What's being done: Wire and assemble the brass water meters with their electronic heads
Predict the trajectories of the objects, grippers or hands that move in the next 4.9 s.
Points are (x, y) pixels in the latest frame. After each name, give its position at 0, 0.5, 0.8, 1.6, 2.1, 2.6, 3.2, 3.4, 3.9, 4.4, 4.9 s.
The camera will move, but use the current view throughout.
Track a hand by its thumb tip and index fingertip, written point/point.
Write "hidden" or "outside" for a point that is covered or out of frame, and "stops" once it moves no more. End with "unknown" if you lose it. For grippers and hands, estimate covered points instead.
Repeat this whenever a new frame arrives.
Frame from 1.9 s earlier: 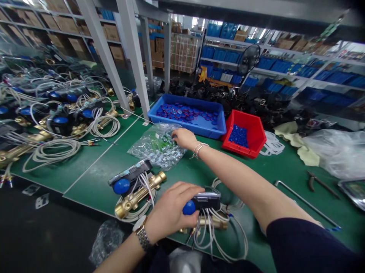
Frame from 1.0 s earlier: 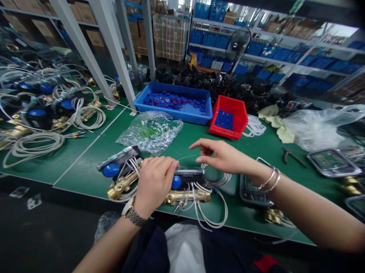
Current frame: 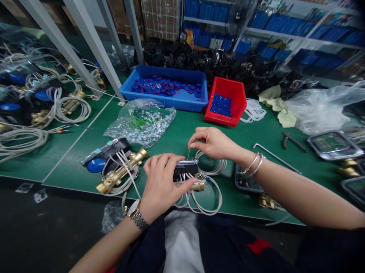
brass water meter with black head and blue cap: (185, 174) (183, 174) (190, 182) (184, 175) stops
small pale blue seal with green wire: (190, 147) hidden hidden (210, 171) (206, 172) (206, 174) (207, 174) (206, 174) (206, 176) (206, 176) (197, 179)
left hand: (195, 179)/(184, 161) (183, 170)/(179, 161) (186, 170)/(190, 171) (189, 180)/(189, 184) (189, 180)/(188, 185) (190, 182)/(189, 187) (190, 182)/(189, 188) (189, 183)/(188, 189) (192, 183)/(191, 190) (191, 184)/(189, 190) (190, 180)/(196, 173)
right hand: (190, 145)/(189, 148) (188, 146)/(182, 147) (184, 153)/(178, 154) (211, 177)/(210, 166) (210, 175)/(200, 163) (210, 178)/(200, 166) (211, 176)/(201, 166) (211, 177)/(201, 166) (208, 182)/(201, 169) (207, 182)/(200, 169) (197, 187)/(196, 160)

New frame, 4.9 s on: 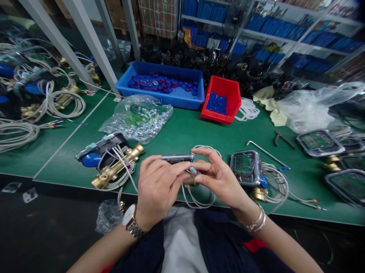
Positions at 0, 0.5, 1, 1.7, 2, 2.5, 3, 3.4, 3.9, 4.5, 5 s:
brass water meter with black head and blue cap: (179, 165) (179, 165) (180, 176) (184, 176) (186, 176) (185, 175) (183, 174) (182, 174) (174, 171) (169, 168) (160, 176)
small pale blue seal with green wire: (193, 171) (181, 171) (181, 164) (185, 161) stops
small pale blue seal with green wire: hidden hidden hidden hidden hidden hidden hidden hidden hidden (139, 118) (140, 131)
left hand: (186, 173)/(192, 166) (180, 171)/(182, 170) (176, 168)/(185, 166) (181, 161)/(186, 158) (184, 160)/(186, 157) (184, 158)/(186, 156) (184, 159)/(186, 158) (182, 158)/(183, 159) (177, 164)/(177, 149) (170, 166)/(172, 152) (146, 150)/(140, 134)
right hand: (192, 178)/(192, 153) (190, 171)/(190, 159) (185, 168)/(185, 171) (188, 160)/(190, 166) (190, 158)/(191, 166) (189, 157)/(189, 162) (187, 158)/(187, 161) (186, 159)/(184, 160) (177, 143)/(178, 145) (142, 119)/(140, 119) (148, 133)/(148, 137)

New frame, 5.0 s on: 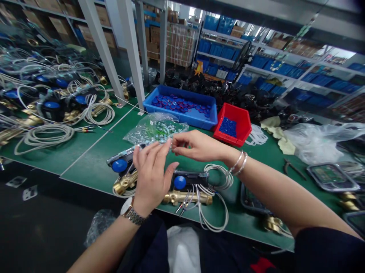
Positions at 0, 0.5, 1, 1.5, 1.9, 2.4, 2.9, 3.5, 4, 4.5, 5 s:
small pale blue seal with green wire: (172, 146) (194, 164) (191, 162) (190, 163) (196, 164) (205, 164) (219, 180) (215, 182) (214, 183) stops
left hand: (175, 162)/(173, 148) (191, 166)/(187, 173) (185, 185)/(181, 173) (184, 187)/(181, 168) (186, 186)/(182, 172) (186, 184)/(187, 187) (194, 186)/(194, 190) (199, 190)/(200, 194) stops
right hand: (177, 148)/(177, 151) (198, 168)/(194, 159) (191, 160)/(192, 161) (190, 163)/(190, 165) (188, 164)/(182, 160) (204, 163)/(206, 163) (219, 184)/(216, 174) (218, 184)/(209, 175) (217, 188)/(209, 176) (218, 186)/(210, 176) (217, 191)/(209, 178)

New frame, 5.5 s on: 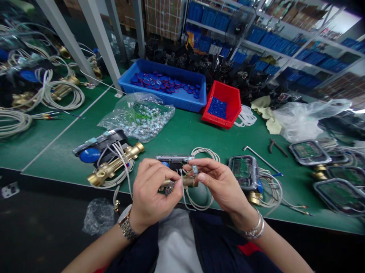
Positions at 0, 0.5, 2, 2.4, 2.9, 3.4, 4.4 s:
brass water meter with black head and blue cap: (177, 170) (177, 170) (167, 178) (169, 177) (169, 177) (170, 178) (153, 170)
small pale blue seal with green wire: (194, 170) (187, 171) (168, 156) (170, 158) (169, 158) hidden hidden
left hand: (180, 179)/(179, 183) (179, 174)/(184, 165) (165, 159)/(171, 154) (166, 160)/(170, 156) (167, 159)/(170, 156) (164, 157)/(166, 163) (149, 170)/(147, 159)
right hand: (195, 177)/(191, 163) (185, 178)/(188, 153) (170, 157)/(171, 160) (169, 158)/(170, 159) (170, 157)/(173, 161) (171, 161)/(169, 159) (257, 173)/(254, 158)

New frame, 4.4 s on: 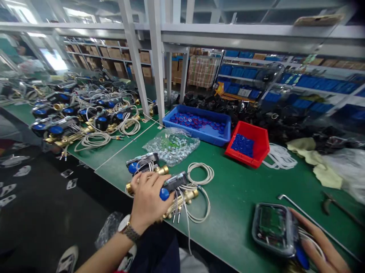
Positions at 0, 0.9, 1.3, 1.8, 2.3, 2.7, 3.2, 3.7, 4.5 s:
brass water meter with black head and blue cap: (175, 191) (171, 185) stops
brass water meter with black head and blue cap: (279, 231) (218, 203) (218, 203) (228, 209) (237, 221) (240, 224) (240, 224) (242, 220) (243, 218)
small pale blue seal with green wire: hidden hidden (190, 135) (220, 156) (270, 198) (273, 202) (265, 193) (247, 194) (243, 195)
left hand: (172, 190)/(172, 179) (167, 183)/(169, 172) (168, 182)/(169, 168) (230, 225)/(226, 194) (231, 222)/(252, 205) (238, 199)/(230, 204) (238, 200)/(236, 198) (253, 232)/(240, 203) (253, 232)/(240, 203)
right hand: (298, 235)/(292, 211) (186, 145)/(187, 143) (188, 138)/(190, 136) (220, 156)/(220, 159) (270, 198)/(269, 205) (270, 203)/(270, 205) (265, 193)/(263, 195) (246, 190)/(244, 194) (242, 192)/(242, 196)

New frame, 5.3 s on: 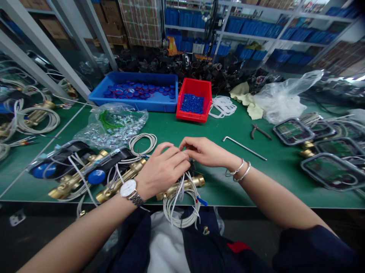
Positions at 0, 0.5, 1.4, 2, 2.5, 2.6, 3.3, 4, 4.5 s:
small pale blue seal with green wire: (198, 157) (211, 161) (204, 167) (195, 175) (188, 172) (188, 171) (188, 163) stops
left hand: (186, 167)/(187, 168) (185, 177)/(184, 182) (187, 177)/(187, 185) (190, 176)/(194, 167) (184, 174)/(191, 167) (184, 173)/(191, 169) (184, 162)/(188, 159) (185, 162)/(189, 162) (184, 165)/(187, 164)
right hand: (187, 152)/(182, 152) (210, 164)/(204, 157) (209, 165)/(198, 164) (195, 180)/(191, 174) (194, 174)/(192, 176) (192, 173)/(191, 177) (192, 158)/(192, 166) (188, 161)/(189, 165) (191, 163)/(190, 171)

